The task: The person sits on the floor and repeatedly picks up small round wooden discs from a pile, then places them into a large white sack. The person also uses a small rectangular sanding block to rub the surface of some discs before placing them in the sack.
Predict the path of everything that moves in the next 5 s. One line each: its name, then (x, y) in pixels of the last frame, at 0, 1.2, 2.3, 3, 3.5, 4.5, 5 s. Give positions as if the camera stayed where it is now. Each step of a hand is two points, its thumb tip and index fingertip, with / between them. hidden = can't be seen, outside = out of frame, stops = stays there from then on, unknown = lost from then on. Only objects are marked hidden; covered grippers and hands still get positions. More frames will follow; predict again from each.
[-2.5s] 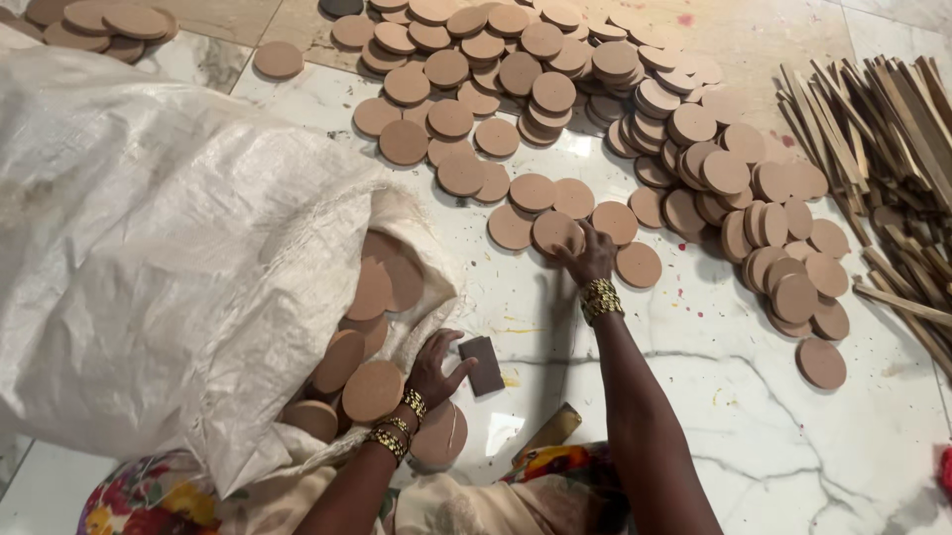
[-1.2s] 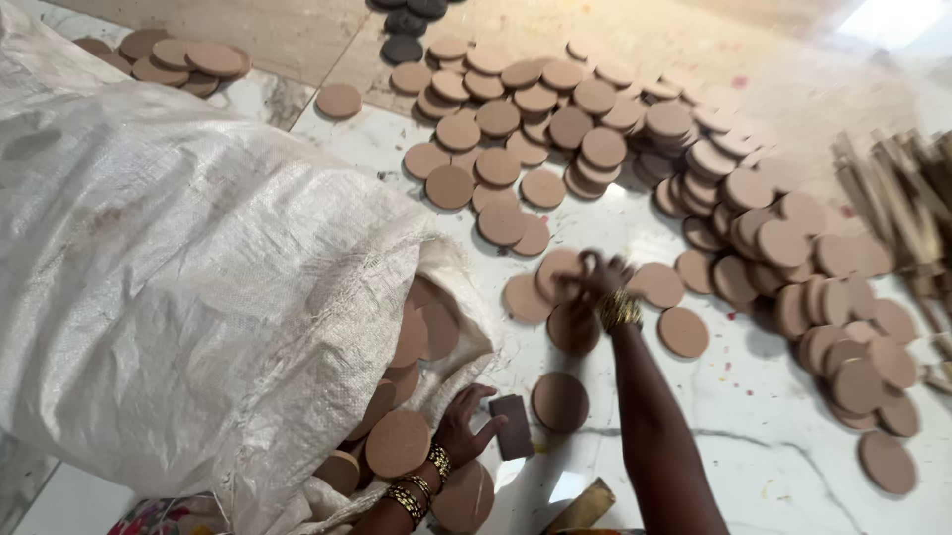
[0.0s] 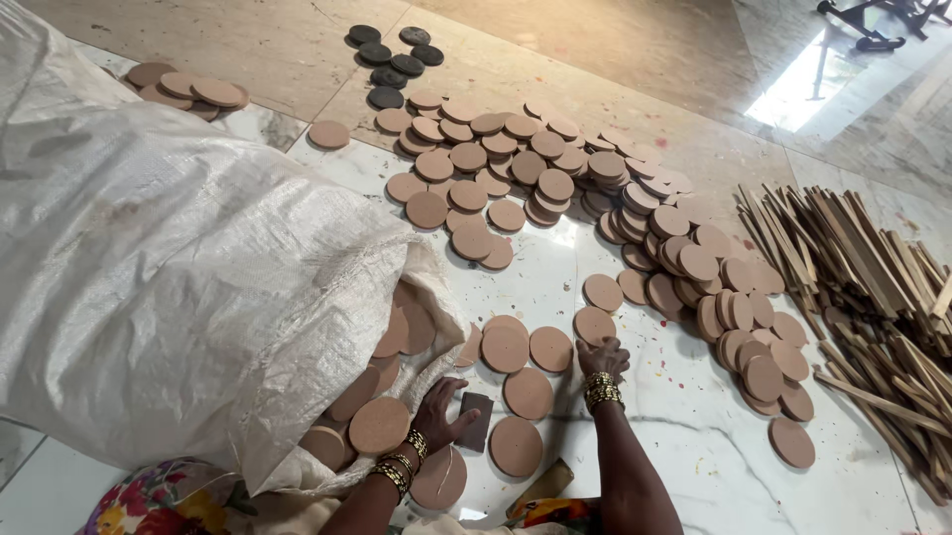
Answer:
round wooden disc: (516, 446) (516, 446) (516, 446) (516, 446) (516, 446) (516, 446) (494, 435)
round wooden disc: (595, 325) (549, 368) (527, 354) (514, 388) (514, 382) hidden hidden
left hand: (477, 413)/(465, 383) (455, 378)/(446, 365) (413, 349)/(391, 333) (431, 393)/(419, 384) (441, 384)/(429, 385) (289, 238)/(251, 230) (279, 268)/(276, 249)
right hand: (574, 340)/(608, 337) (546, 345)/(561, 337) (526, 323)/(531, 311) (509, 385)/(524, 356) (509, 365)/(517, 350) (510, 369)/(514, 355) (488, 457)/(488, 399)

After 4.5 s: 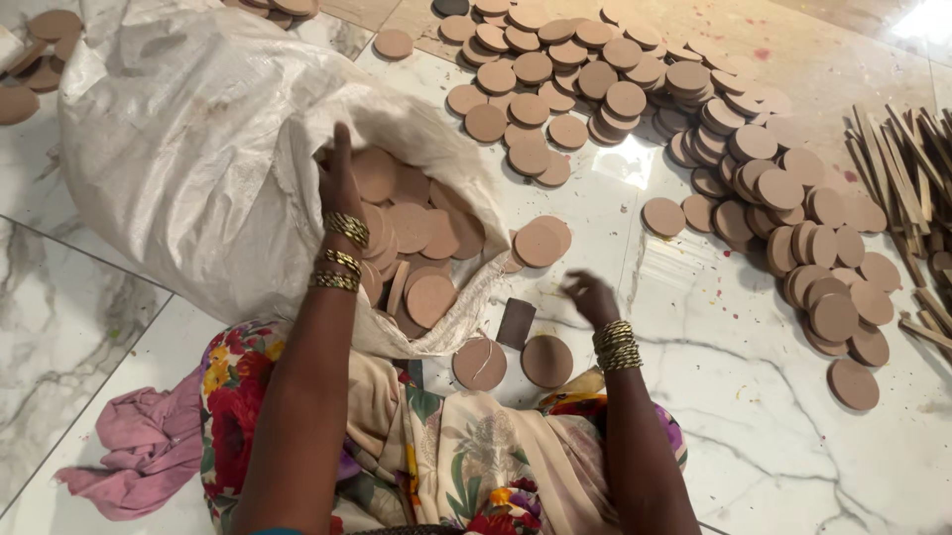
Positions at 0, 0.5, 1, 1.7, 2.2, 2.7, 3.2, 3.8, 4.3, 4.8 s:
round wooden disc: (546, 360) (537, 352) hidden hidden hidden hidden (531, 309) (511, 303) (518, 285) (545, 263)
round wooden disc: (537, 245) (537, 245) (537, 245) (537, 244) (541, 245) (549, 277) (537, 289) (549, 268) (543, 257) (563, 247)
left hand: (353, 137)/(323, 132) (344, 161)/(343, 149) (528, 264)/(521, 245) (545, 280)/(531, 216) (554, 282)/(535, 218) (545, 329)/(533, 259) (526, 324)/(507, 250) (521, 325)/(508, 274) (514, 258)/(508, 252) (521, 226)/(535, 230)
right hand: (557, 286)/(562, 274) (527, 361)/(533, 311) (549, 305)/(572, 273) (553, 327)/(562, 280) (551, 316)/(564, 284) (534, 294)/(563, 262) (526, 304)/(552, 272) (549, 266)/(559, 265) (558, 245)/(552, 254) (570, 245)/(570, 237)

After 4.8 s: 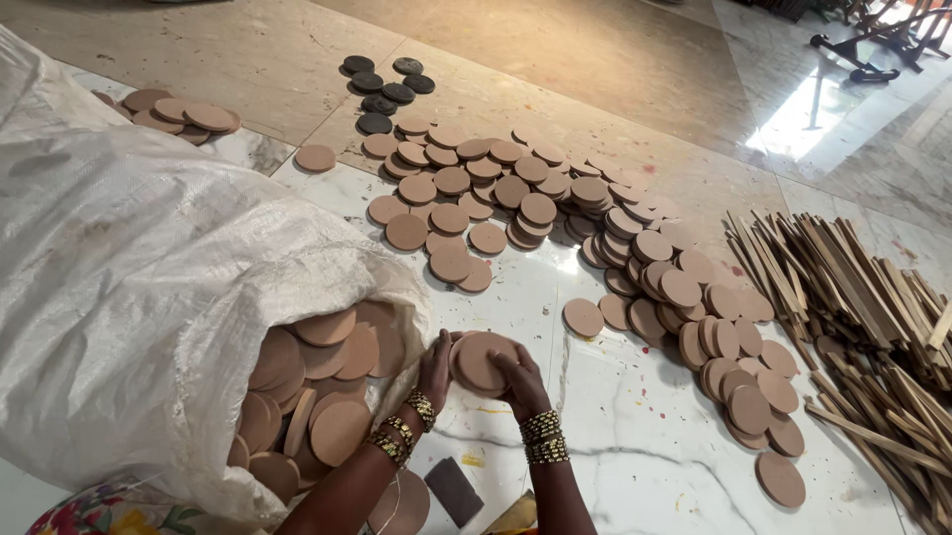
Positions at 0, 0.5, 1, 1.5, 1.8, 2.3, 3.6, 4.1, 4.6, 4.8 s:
round wooden disc: (474, 372) (513, 355) (509, 353) hidden hidden hidden hidden hidden hidden hidden
round wooden disc: (486, 361) (525, 349) (520, 348) (492, 350) (483, 358) hidden hidden hidden hidden hidden
round wooden disc: (474, 351) (473, 355) (487, 368) (484, 372) (469, 381) hidden hidden hidden hidden hidden
left hand: (448, 333)/(463, 335) (488, 402)/(488, 360) (494, 394)/(488, 342) (496, 398)/(476, 318) (453, 353)/(447, 349) (273, 293)/(287, 291) (449, 422)/(429, 378) stops
right hand: (498, 352)/(497, 342) (534, 347)/(530, 344) (529, 347)/(526, 345) (502, 347)/(496, 343) (499, 352)/(490, 344) (529, 349)/(521, 344) (546, 323)/(581, 310) (523, 293)/(558, 277) (437, 294)/(458, 264) (435, 290)/(463, 256)

